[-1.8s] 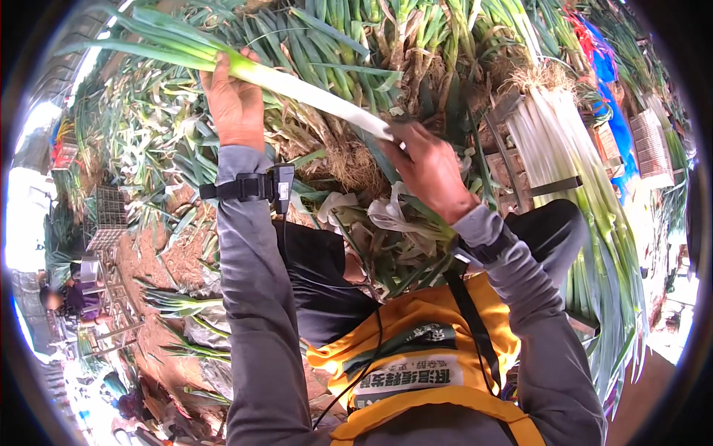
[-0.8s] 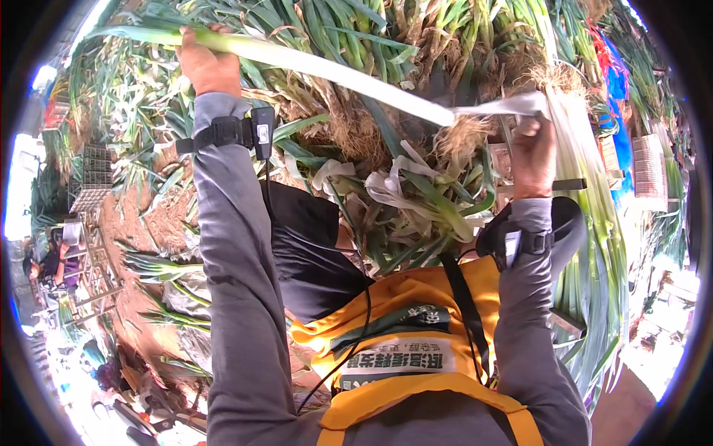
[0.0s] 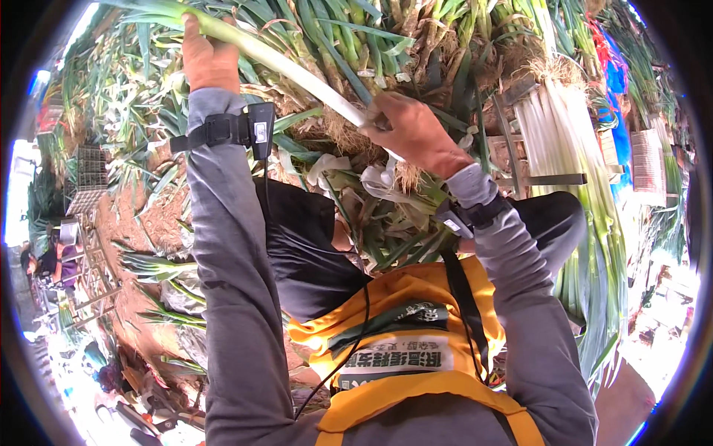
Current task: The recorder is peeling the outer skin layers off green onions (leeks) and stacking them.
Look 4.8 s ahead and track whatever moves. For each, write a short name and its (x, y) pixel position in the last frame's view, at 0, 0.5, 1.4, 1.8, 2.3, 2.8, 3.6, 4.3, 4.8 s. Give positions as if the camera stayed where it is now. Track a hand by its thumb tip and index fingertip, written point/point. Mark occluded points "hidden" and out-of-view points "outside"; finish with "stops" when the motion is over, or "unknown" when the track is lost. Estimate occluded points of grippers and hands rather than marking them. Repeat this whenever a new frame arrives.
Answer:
long white leek with bushy roots: (265, 55) (266, 57) (276, 45) (271, 33) (466, 11) (574, 120) (614, 201) (611, 209) (606, 212)
left hand: (183, 21)/(197, 19) (222, 19)/(216, 17) (216, 38)/(210, 40) (244, 32)/(239, 28) (424, 9)/(423, 5) (449, 51)/(449, 56) (594, 132)/(595, 117) (583, 136)/(590, 127) (581, 136)/(587, 127)
right hand: (370, 124)/(379, 113) (385, 136)/(385, 130) (432, 102)/(439, 79) (406, 100)/(409, 84) (479, 3)/(459, 9) unknown

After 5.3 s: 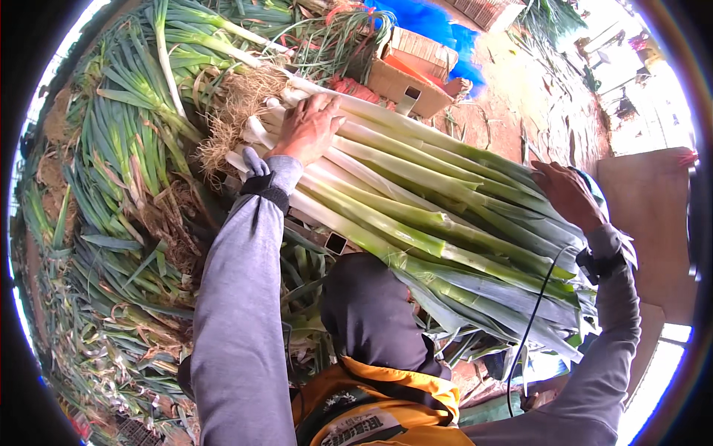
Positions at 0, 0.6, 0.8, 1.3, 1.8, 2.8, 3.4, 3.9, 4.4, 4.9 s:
thick leek with sparse roots: hidden hidden hidden hidden (155, 336) (164, 409) (152, 350) (135, 361) (154, 375) (139, 366)
left hand: (339, 121)/(336, 97) (343, 119)/(339, 95) (335, 116)/(331, 88) (142, 282)/(149, 261) (123, 400)/(120, 387) (135, 331)/(144, 320) (110, 349)/(103, 335) (98, 362)/(95, 353) (108, 367)/(106, 369) (95, 380)/(91, 361)
right hand: (535, 180)/(536, 166) (532, 187)/(537, 184) (537, 179)/(541, 170) (268, 279)/(252, 239) (173, 340)/(179, 324) (243, 433)/(227, 418) (247, 378)/(234, 356) (120, 362)/(126, 358) (263, 358)/(263, 352) (147, 372)/(139, 343)

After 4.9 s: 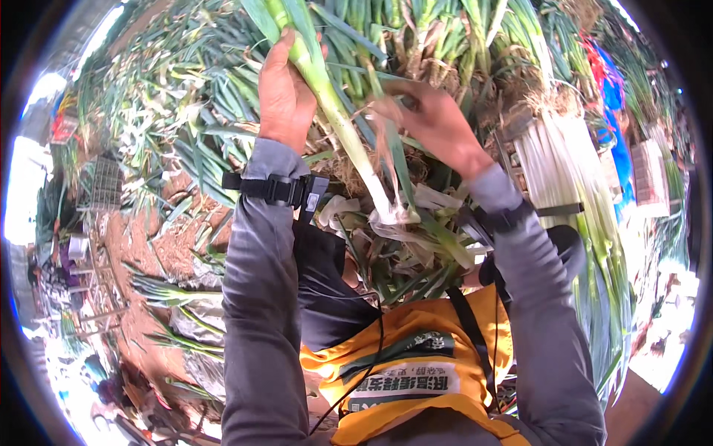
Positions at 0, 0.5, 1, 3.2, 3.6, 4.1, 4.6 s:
thick leek with sparse roots: (329, 100) (365, 122) (318, 120) (314, 96) (337, 99) (359, 109) (333, 111)
left hand: (287, 34)/(299, 29) (315, 30)/(346, 21) (286, 36)/(284, 25) (278, 44)/(252, 51) (304, 40)/(287, 34) (309, 32)/(329, 22) (288, 32)/(280, 34)
right hand: (383, 109)/(391, 91) (354, 64)/(359, 58) (405, 141)/(408, 120) (389, 174)/(393, 173) (425, 139)/(422, 141) (361, 66)/(351, 58) (411, 110)/(407, 95)

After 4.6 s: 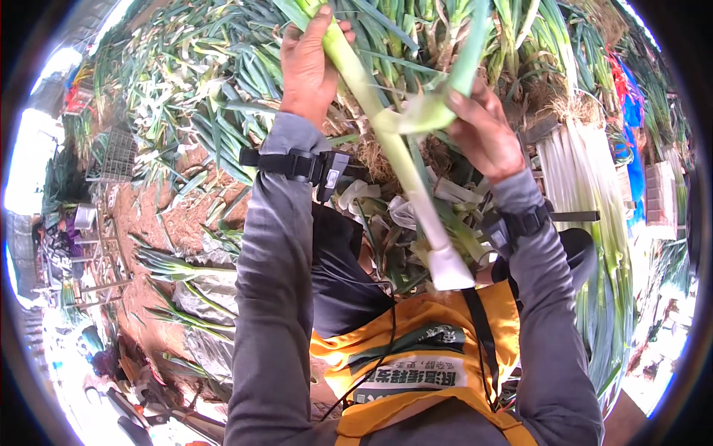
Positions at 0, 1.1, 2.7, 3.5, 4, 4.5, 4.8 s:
thick leek with sparse roots: (365, 95) (361, 84) (327, 101) (326, 106) (285, 110) (310, 53) (320, 54)
clump of leek skins and green leaves: hidden hidden (444, 224) (429, 230) (456, 272) (437, 184) hidden
left hand: (329, 11)/(318, 13) (304, 8)/(324, 7) (265, 49)/(253, 39) (261, 64)/(262, 61) (224, 83)/(222, 84) (263, 20)/(253, 18) (266, 12)/(267, 9)
right hand: (449, 99)/(446, 84) (381, 113)/(385, 106) (470, 180)/(467, 179) (437, 138)/(394, 170) (485, 316)/(466, 293) (443, 188)/(443, 184) (392, 197)/(394, 188)

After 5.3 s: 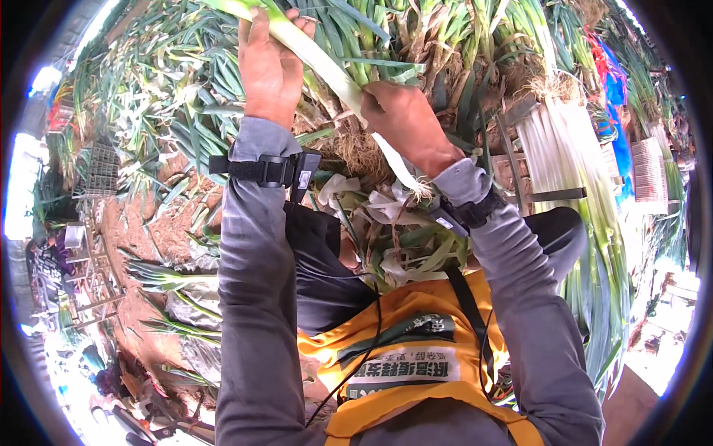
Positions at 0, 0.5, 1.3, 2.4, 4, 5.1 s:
thick leek with sparse roots: (323, 65) (293, 81) (320, 55) (344, 65) (347, 48) (371, 102)
left hand: (261, 11)/(269, 8) (209, 26)/(236, 17) (268, 16)/(264, 18) (314, 12)/(306, 8) (280, 13)/(311, 7) (324, 11)/(351, 14)
right hand: (367, 98)/(370, 96) (524, 94)/(515, 88) (354, 88)/(362, 81) (364, 97)/(371, 93) (372, 77)/(360, 88) (344, 70)/(361, 59)

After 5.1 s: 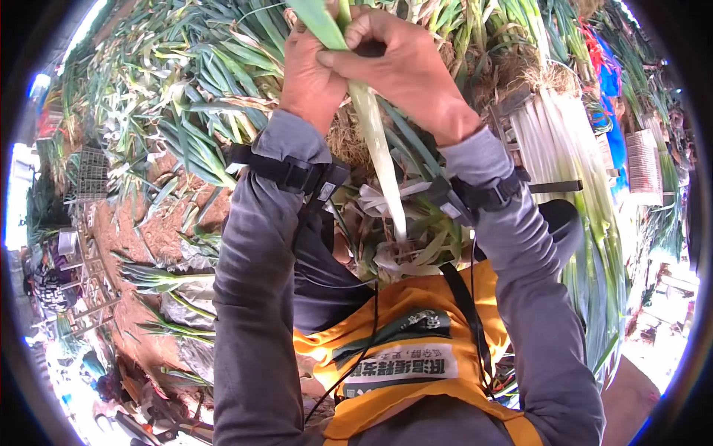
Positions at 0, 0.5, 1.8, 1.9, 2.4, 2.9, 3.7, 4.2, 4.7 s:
thick leek with sparse roots: (362, 95) (345, 85) (316, 52) (316, 57) (345, 68) (324, 75) (278, 84) (292, 85) (270, 90)
pale green leek sheath: hidden hidden hidden hidden (360, 71) (440, 107) (453, 214) hidden hidden
left hand: (312, 1)/(341, 3) (298, 3)/outside (266, 4)/(254, 2) (269, 5)/(256, 3) (257, 2)/outside outside (190, 58)/(193, 55) (193, 60)/(196, 61) (159, 68)/(173, 58)
right hand: (333, 61)/(351, 50) (385, 24)/(387, 21) (351, 100)/(350, 91) (352, 111)/(344, 101) (376, 80)/(376, 77) (458, 101)/(449, 93) (433, 149)/(433, 126) (419, 124)/(399, 125) (430, 189)/(432, 184)

